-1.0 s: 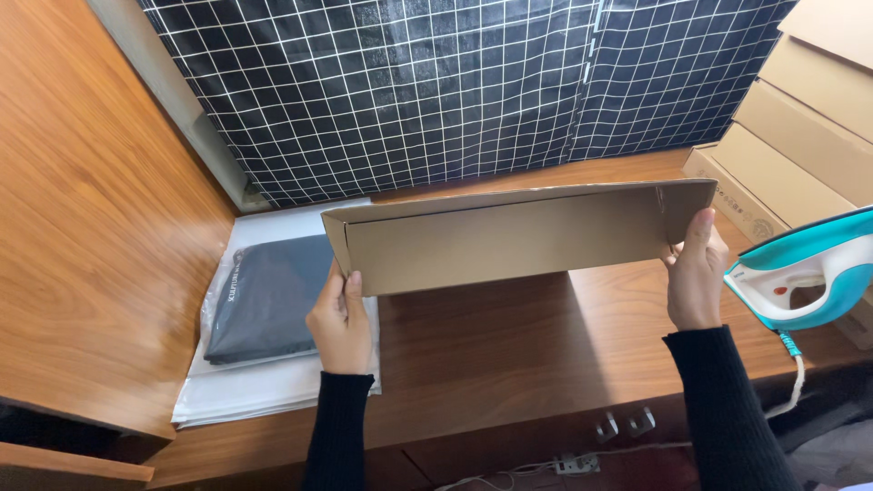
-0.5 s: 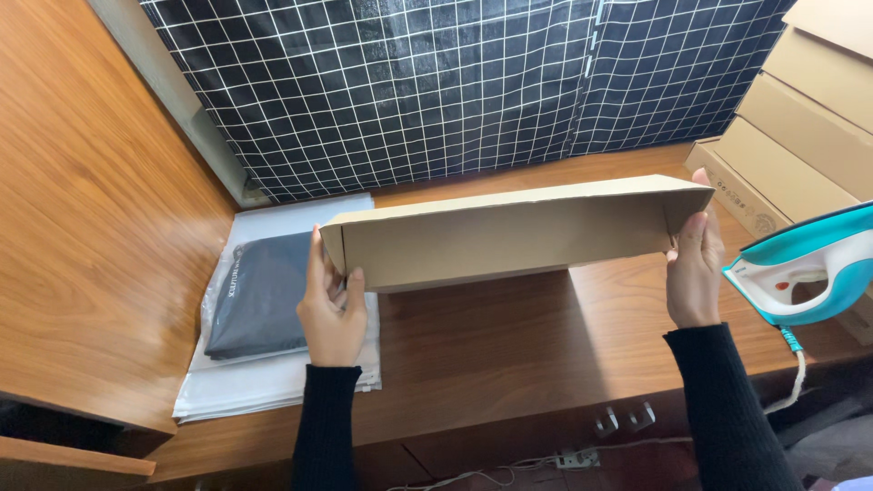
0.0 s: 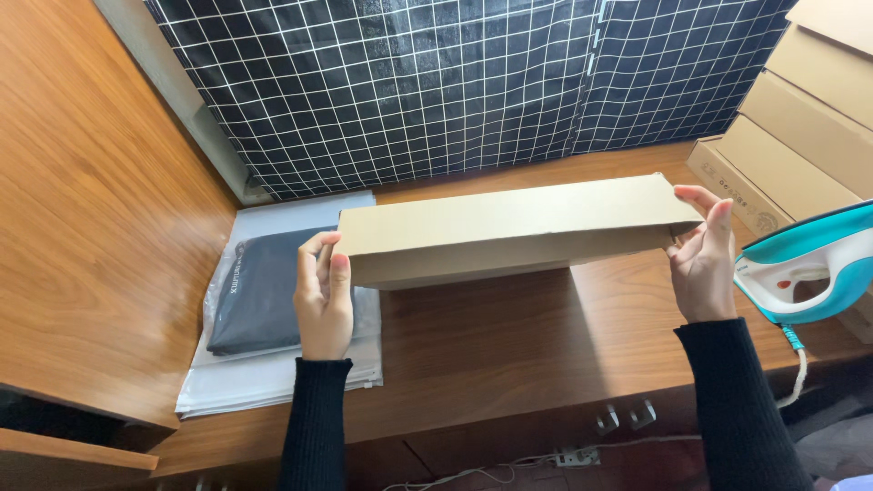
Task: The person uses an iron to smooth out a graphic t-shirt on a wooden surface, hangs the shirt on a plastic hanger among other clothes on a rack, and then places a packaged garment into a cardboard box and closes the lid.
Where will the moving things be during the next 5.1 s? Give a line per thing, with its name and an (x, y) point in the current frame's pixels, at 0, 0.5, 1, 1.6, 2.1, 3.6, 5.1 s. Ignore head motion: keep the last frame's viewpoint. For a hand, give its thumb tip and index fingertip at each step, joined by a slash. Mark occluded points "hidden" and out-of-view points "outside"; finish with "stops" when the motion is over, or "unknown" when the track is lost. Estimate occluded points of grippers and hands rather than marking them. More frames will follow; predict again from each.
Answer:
brown cardboard box: (507, 232) (506, 236) (510, 257) (494, 284) (498, 286) (302, 428) outside
left hand: (343, 255)/(340, 239) (355, 276)/(325, 237) (371, 294)/(343, 260) (401, 338)/(387, 342) (391, 335)/(381, 338) outside outside
right hand: (725, 201)/(680, 190) (664, 232)/(677, 192) (652, 249)/(663, 214) (604, 304)/(611, 302) (602, 313)/(612, 306) outside outside

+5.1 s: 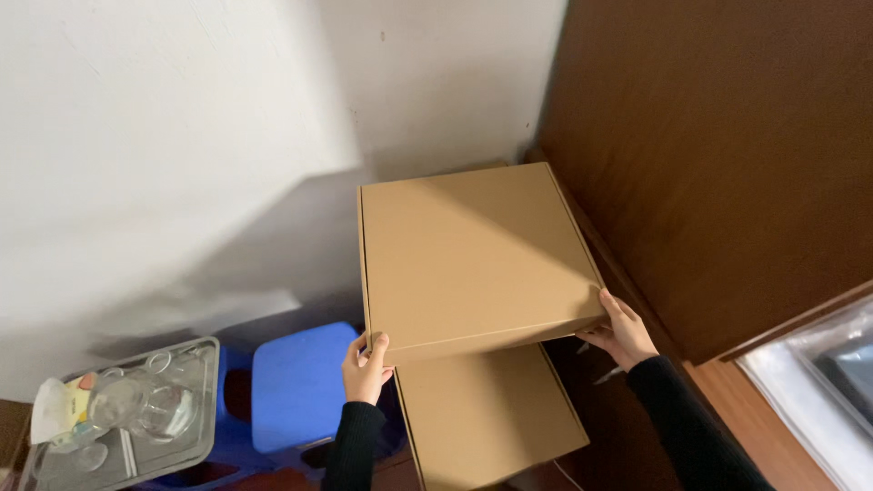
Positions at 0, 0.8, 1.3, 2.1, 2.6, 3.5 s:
brown cardboard box: (475, 262) (458, 242) (457, 225) (454, 209) stops
left hand: (383, 338)/(376, 336) (406, 279)/(385, 288) (419, 272)/(384, 280) (412, 343)/(412, 327) (525, 407)/(533, 388) outside
right hand: (603, 292)/(593, 296) (578, 213)/(576, 226) (572, 204)/(577, 230) (600, 330)/(586, 327) outside outside

